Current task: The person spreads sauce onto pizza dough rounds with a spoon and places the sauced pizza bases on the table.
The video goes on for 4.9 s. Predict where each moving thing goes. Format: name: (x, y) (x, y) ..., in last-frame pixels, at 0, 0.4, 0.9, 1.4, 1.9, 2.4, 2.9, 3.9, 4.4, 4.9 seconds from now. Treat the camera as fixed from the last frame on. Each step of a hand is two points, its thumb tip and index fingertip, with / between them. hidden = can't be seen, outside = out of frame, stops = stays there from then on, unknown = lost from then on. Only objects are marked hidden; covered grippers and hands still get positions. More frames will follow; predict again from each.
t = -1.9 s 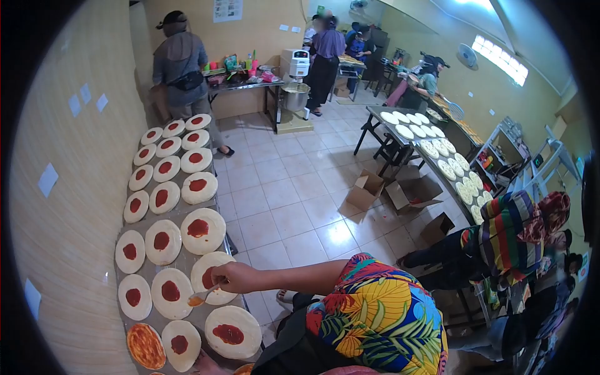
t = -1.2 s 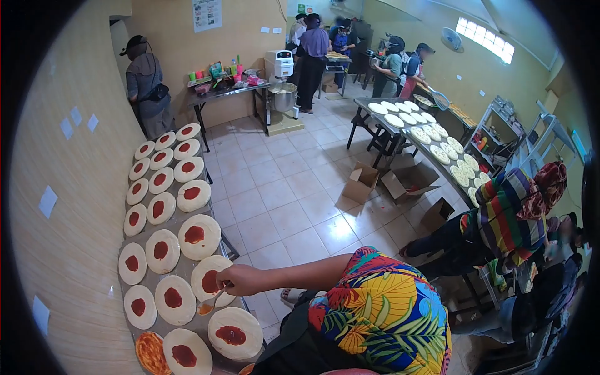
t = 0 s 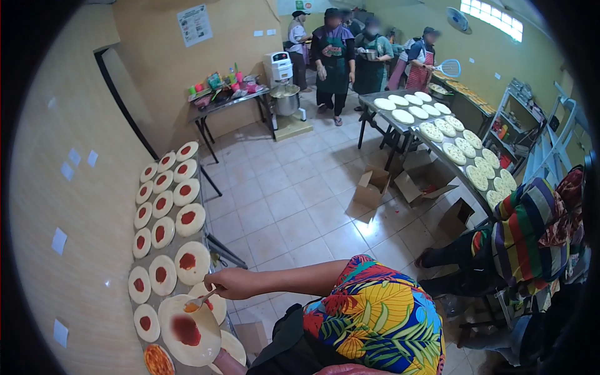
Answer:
metal spoon: (200, 301) (212, 282) (202, 311) (204, 298) (199, 276) (188, 315) (180, 328) (170, 365) outside outside
pizza dough round with sauce: hidden hidden (197, 310) (202, 314) (205, 305) (200, 327) (199, 335) outside outside outside
right hand: (219, 292)/(214, 289) (233, 272)/(226, 270) (214, 299)/(211, 298) (214, 281)/(210, 281) (209, 266)/(206, 264) (197, 298)/(194, 298) (183, 316)/(180, 315) (168, 353)/(167, 354) (156, 366)/(154, 366) (175, 374)/outside

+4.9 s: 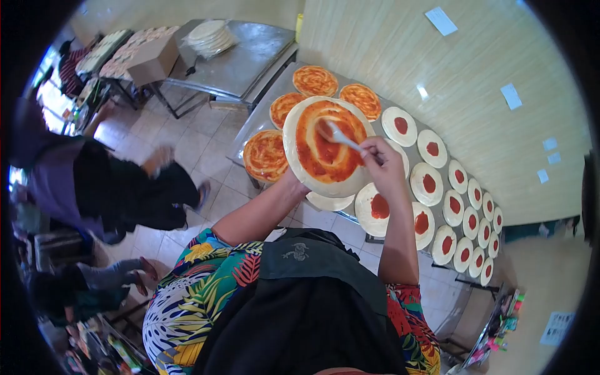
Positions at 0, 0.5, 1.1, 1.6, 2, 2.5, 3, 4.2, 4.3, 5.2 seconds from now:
metal spoon: (344, 139) (327, 189) (343, 151) (325, 154) (325, 141) (326, 145) (294, 189) (290, 149) (299, 139) (273, 150)
pizza dough round with sauce: (330, 146) (301, 167) (285, 152) (292, 162) (298, 166) (302, 165) (301, 172) (291, 174) stops
left hand: (318, 125)/(342, 124) (287, 155)/(308, 143) (269, 139)/(291, 127) (274, 153)/(302, 135) (277, 159)/(307, 139) (277, 156)/(307, 142) (279, 155)/(310, 146) (275, 167)/(301, 151) (271, 169)/(299, 151) (273, 172)/(298, 152)
right hand: (363, 153)/(362, 148) (352, 189)/(350, 186) (365, 165)/(365, 159) (352, 164)/(349, 158) (355, 149)/(352, 144) (360, 147)/(358, 141) (328, 178)/(324, 169) (329, 158)/(317, 150) (335, 160)/(327, 148) (310, 157)/(305, 150)

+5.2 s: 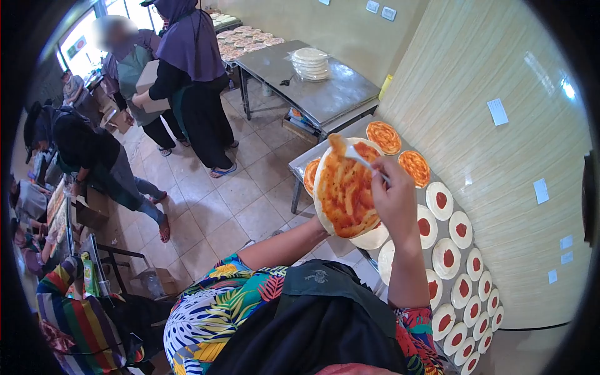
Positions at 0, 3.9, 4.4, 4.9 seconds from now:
metal spoon: (356, 157) (422, 220) (411, 221) (399, 193)
pizza dough round with sauce: (352, 187) hidden hidden (363, 196)
right hand: (379, 172)/(377, 166) (442, 220)/(441, 216) (427, 228)/(427, 223) (413, 205)/(413, 200)

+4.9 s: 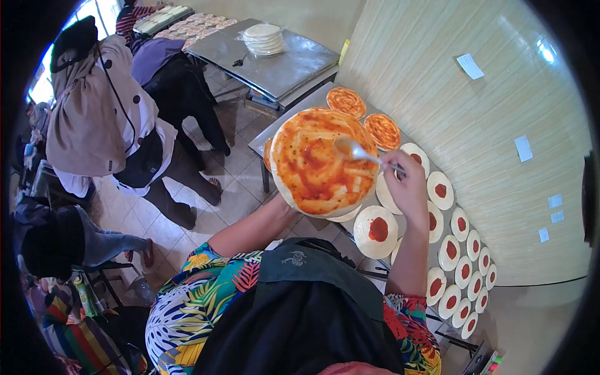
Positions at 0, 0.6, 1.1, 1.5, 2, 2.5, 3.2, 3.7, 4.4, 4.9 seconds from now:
metal spoon: (364, 155) (331, 145) (331, 172) (338, 186) (351, 155) (352, 183) (376, 180) (343, 186) (332, 162) (349, 176)
pizza dough round with sauce: (323, 162) (334, 169) (329, 169) (331, 170) (338, 168) (336, 163) (316, 165) (305, 147) (312, 152) (316, 153)
left hand: (306, 149)/(337, 146) (315, 153)/(344, 151) (317, 155)/(340, 156) (317, 149)/(344, 150) (323, 146)/(348, 146) (321, 141)/(345, 141) (302, 146)/(324, 141) (299, 141)/(316, 129) (300, 142)/(326, 133) (306, 139)/(330, 134)
right hand: (381, 166)/(380, 161) (362, 154)/(360, 148) (361, 172)/(359, 167) (367, 183)/(364, 176) (374, 169)/(372, 163) (379, 187)/(378, 181) (395, 190)/(394, 184) (366, 200)/(365, 196) (359, 172)/(358, 168) (374, 183)/(372, 176)

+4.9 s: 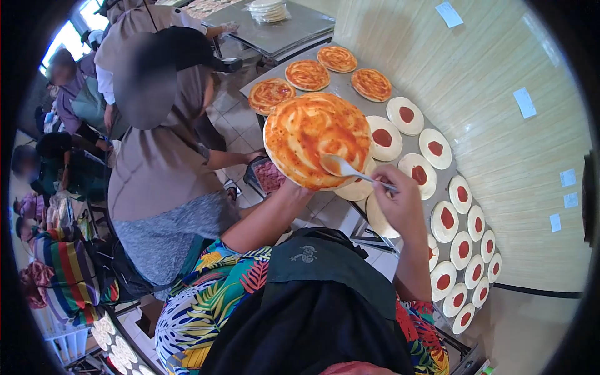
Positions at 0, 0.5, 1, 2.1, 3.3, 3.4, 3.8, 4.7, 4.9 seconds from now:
metal spoon: (352, 171) (378, 165) (384, 151) (378, 194) (392, 163) (390, 160) (381, 129) (418, 183) (422, 195)
pizza dough round with sauce: (318, 141) (319, 141) (323, 147) (324, 149) (331, 149) (334, 149) (342, 150) (338, 108) (336, 95)
left hand: (306, 126)/(335, 119) (306, 126)/(340, 117) (305, 130)/(343, 123) (312, 133)/(346, 124) (316, 124)/(343, 123) (319, 124)/(350, 124) (327, 129)/(353, 129) (311, 94)/(334, 91) (306, 83)/(332, 81)
right hand: (378, 180)/(377, 173) (396, 184)/(396, 175) (403, 180)/(403, 172) (397, 217)/(399, 211) (406, 183)/(407, 179) (407, 180)/(408, 176) (400, 143)/(401, 139) (427, 199)/(428, 196) (431, 210)/(433, 207)

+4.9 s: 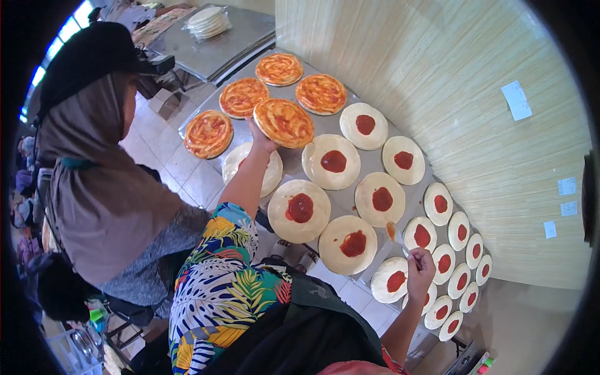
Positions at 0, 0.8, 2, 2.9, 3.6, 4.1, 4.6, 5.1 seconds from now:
metal spoon: (397, 239) (387, 220) (346, 216) (287, 177) (378, 231) (415, 270) (431, 288) (421, 302)
pizza dough round with sauce: (251, 169) (251, 169) (256, 178) (272, 182) (339, 224) (394, 268) (391, 289) (381, 300)
left hand: (245, 116)/(276, 105) (235, 104)/(245, 116) (230, 167)/(244, 159) (256, 170)/(277, 160) (332, 211)/(362, 209) (402, 256)/(421, 255) (391, 287)/(413, 279) (384, 305)/(405, 292)
right hand: (410, 255)/(411, 252) (402, 237)/(403, 234) (364, 227)/(364, 222) (303, 198)/(303, 190) (388, 253)/(389, 247) (426, 286)/(430, 281) (435, 302)/(439, 297) (429, 309)/(430, 306)

